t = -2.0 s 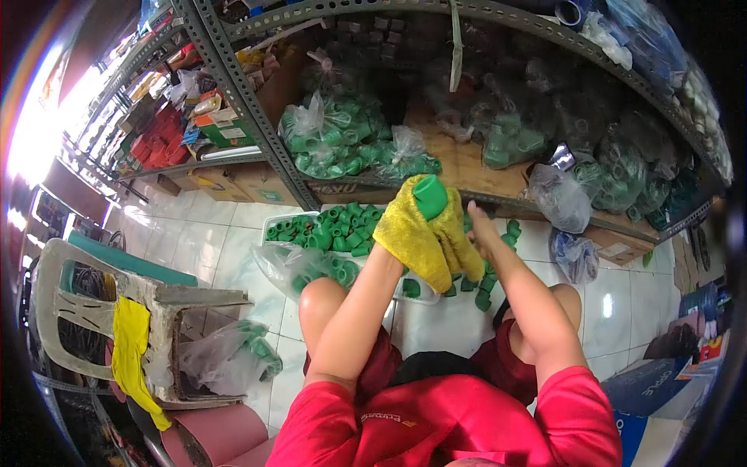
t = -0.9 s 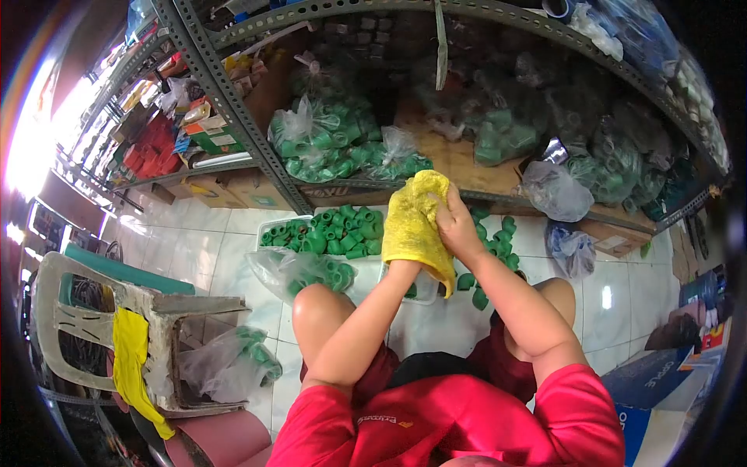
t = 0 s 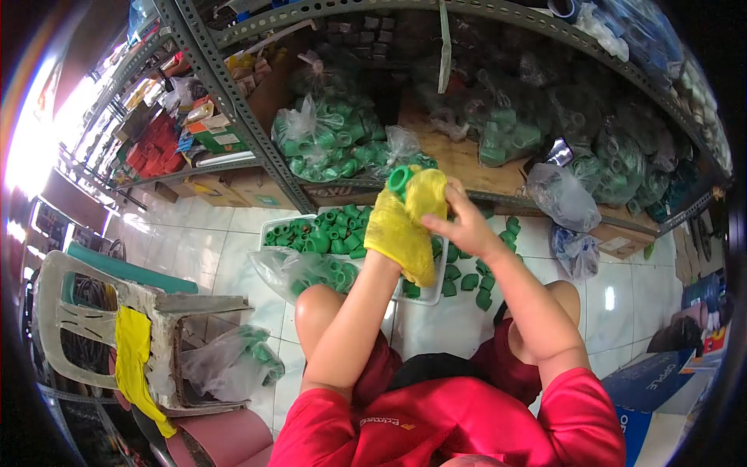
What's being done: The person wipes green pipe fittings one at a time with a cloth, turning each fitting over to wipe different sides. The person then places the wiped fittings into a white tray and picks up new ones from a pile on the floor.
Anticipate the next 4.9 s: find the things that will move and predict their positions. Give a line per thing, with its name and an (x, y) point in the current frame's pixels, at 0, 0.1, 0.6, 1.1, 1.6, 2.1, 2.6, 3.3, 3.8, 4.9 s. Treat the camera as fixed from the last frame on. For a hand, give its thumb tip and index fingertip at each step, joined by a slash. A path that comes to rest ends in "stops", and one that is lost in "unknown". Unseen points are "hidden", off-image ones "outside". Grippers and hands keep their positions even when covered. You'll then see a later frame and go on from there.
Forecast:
yellow cleaning cloth: (409, 225) (409, 225) (407, 224) (415, 228) (442, 228) (447, 232) (429, 228) (416, 290) (430, 273) (414, 291)
green elbow pipe fitting: (400, 182) (410, 181) (404, 188) (440, 189) (485, 167) (411, 191) (394, 201) (402, 225) (419, 217) (401, 219)
left hand: (408, 185)/(423, 177) (410, 192)/(422, 182) (392, 176)/(421, 172) (438, 223)/(437, 198) (390, 227)/(391, 211) (401, 189)/(412, 185) (380, 186)/(399, 194) (385, 192)/(406, 219) (405, 194)/(421, 192) (378, 183)/(404, 199)
right hand: (433, 210)/(435, 185) (427, 210)/(435, 182) (480, 170)/(465, 160) (455, 183)/(449, 169) (512, 153)/(493, 152) (473, 170)/(457, 163) (420, 236)/(419, 202) (414, 251)/(418, 241) (429, 230)/(415, 228) (414, 242)/(416, 237)

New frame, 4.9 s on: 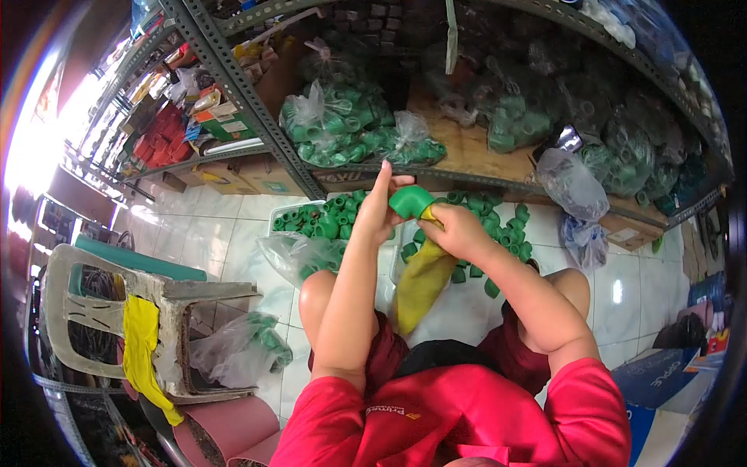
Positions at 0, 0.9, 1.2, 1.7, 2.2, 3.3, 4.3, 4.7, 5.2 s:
yellow cleaning cloth: (423, 274) (443, 254) (447, 233) (461, 256) (430, 257) (433, 269) (442, 229) (433, 274) (427, 244)
green elbow pipe fitting: (410, 202) (425, 194) (426, 178) (413, 197) (425, 202) (412, 205) (428, 184) (417, 196) (418, 189)
left hand: (387, 166)/(413, 181) (418, 180)/(422, 185) (403, 170)/(413, 161) (406, 173)/(426, 177) (407, 173)/(428, 185) (393, 169)/(418, 183) (410, 171)/(418, 170) (401, 169)/(420, 177) (400, 165)/(412, 163)
right hand: (423, 225)/(425, 220) (423, 220)/(426, 217) (435, 198)/(423, 193) (439, 223)/(433, 196) (434, 229)/(423, 222) (425, 233)/(426, 222) (444, 193)/(429, 195) (429, 218)/(431, 214) (431, 207)/(419, 208)

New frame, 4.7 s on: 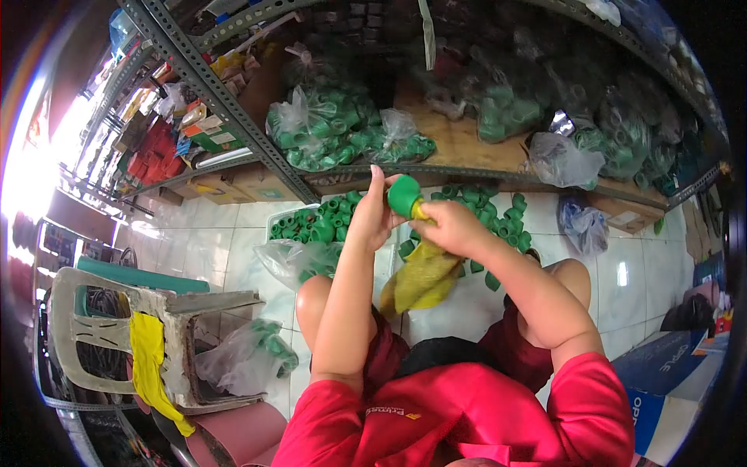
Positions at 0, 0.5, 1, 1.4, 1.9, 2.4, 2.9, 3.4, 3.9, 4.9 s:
yellow cleaning cloth: (424, 274) (416, 244) (428, 241) (456, 206) (506, 185) (458, 215) (458, 201) (485, 226) (464, 213) (381, 238)
green elbow pipe fitting: (404, 196) (403, 189) (396, 183) (384, 188) (407, 228) hidden hidden hidden hidden hidden
left hand: (384, 170)/(406, 176) (383, 166)/(396, 162) (370, 169)/(389, 166) (352, 176)/(394, 175) (418, 221)/(408, 224) (438, 195)/(454, 195) (415, 184)/(431, 183) (446, 224)/(449, 233) (427, 204)/(431, 213) (407, 202)/(421, 193)
right hand: (415, 218)/(418, 213) (417, 207)/(405, 209) (420, 206)/(403, 199) (480, 145)/(464, 133) (508, 142)/(505, 123) (466, 189)/(452, 157) (481, 167)/(467, 138) (484, 184)/(467, 162) (499, 153)/(484, 136) (470, 237)/(473, 238)

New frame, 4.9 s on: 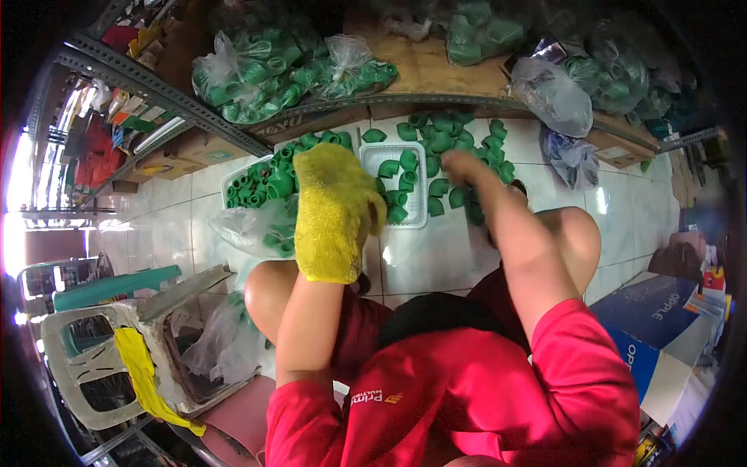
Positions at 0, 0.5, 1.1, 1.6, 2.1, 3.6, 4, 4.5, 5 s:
yellow cleaning cloth: (334, 210) (332, 161) (322, 192) (348, 198) (351, 187) (380, 177) (392, 171) (382, 183) (376, 160)
green elbow pipe fitting: hidden hidden (443, 141) (330, 125) (334, 138) (380, 128) (401, 136) (382, 138) (391, 131)
left hand: (364, 156)/(382, 137) (371, 157)/(373, 140) (380, 169)/(361, 139) (376, 128)/(352, 91) (317, 131)/(337, 103) (352, 121)/(393, 106) (430, 162)/(404, 126) (387, 132)/(403, 116) (369, 125)/(373, 100)
right hand: (446, 171)/(450, 172) (429, 216)/(443, 208) (429, 139)/(436, 144) (441, 95)/(436, 94) (407, 147)/(395, 145) (405, 121)/(390, 106) (411, 98)/(399, 97) (391, 131)/(386, 105) (402, 117)/(395, 105)

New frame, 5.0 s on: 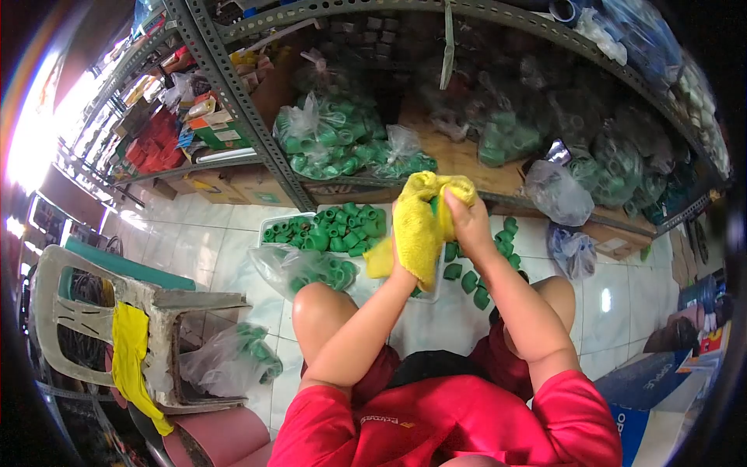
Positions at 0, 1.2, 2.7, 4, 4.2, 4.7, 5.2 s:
yellow cleaning cloth: (420, 225) (403, 234) (443, 213) (458, 204) (471, 211) (446, 232) (494, 203)
green elbow pipe fitting: (434, 207) (409, 222) (428, 203) (445, 193) (450, 187) (415, 180) (407, 173)
left hand: (420, 200)/(424, 183) (395, 188)/(419, 187) (432, 219)/(425, 201) (427, 202)/(447, 213) (438, 210)/(428, 205) (402, 191)/(400, 167) (392, 187)/(388, 153)
right hand: (445, 196)/(440, 189) (418, 228)/(415, 200) (447, 207)/(437, 201) (448, 210)/(437, 197) (452, 188)/(448, 188) (482, 185)/(458, 185) (528, 172)/(504, 154)

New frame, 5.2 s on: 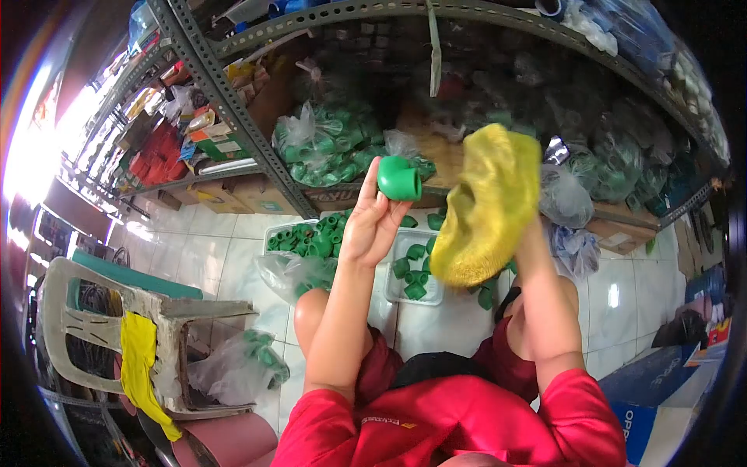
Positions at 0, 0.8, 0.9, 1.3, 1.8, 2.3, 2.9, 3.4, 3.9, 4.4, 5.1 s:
yellow cleaning cloth: (488, 204) (437, 226) (439, 224) (446, 227) (450, 211) (452, 219) (443, 205) (433, 218) (440, 214) (440, 240) (429, 225)
green elbow pipe fitting: (399, 179) (423, 196) (426, 199) (434, 206) (432, 200) (468, 200) (502, 175) (431, 198) (431, 199) (442, 223) (425, 207)
left hand: (384, 193)/(380, 160) (425, 219)/(417, 181) (423, 222)/(422, 183) (431, 222)/(424, 187) (428, 223)/(425, 201) (386, 192)/(391, 185) (371, 193)/(401, 184) (418, 209)/(427, 197) (413, 205)/(415, 187) (418, 231)/(422, 209) (401, 217)/(405, 209)
right hand: (520, 172)/(495, 155) (440, 201)/(430, 189) (440, 204)/(431, 190) (459, 184)/(447, 179) (445, 203)/(437, 190) (474, 181)/(457, 182) (521, 156)/(501, 156) (454, 194)/(442, 185) (466, 190)/(454, 176) (443, 220)/(437, 208) (444, 214)/(436, 194)

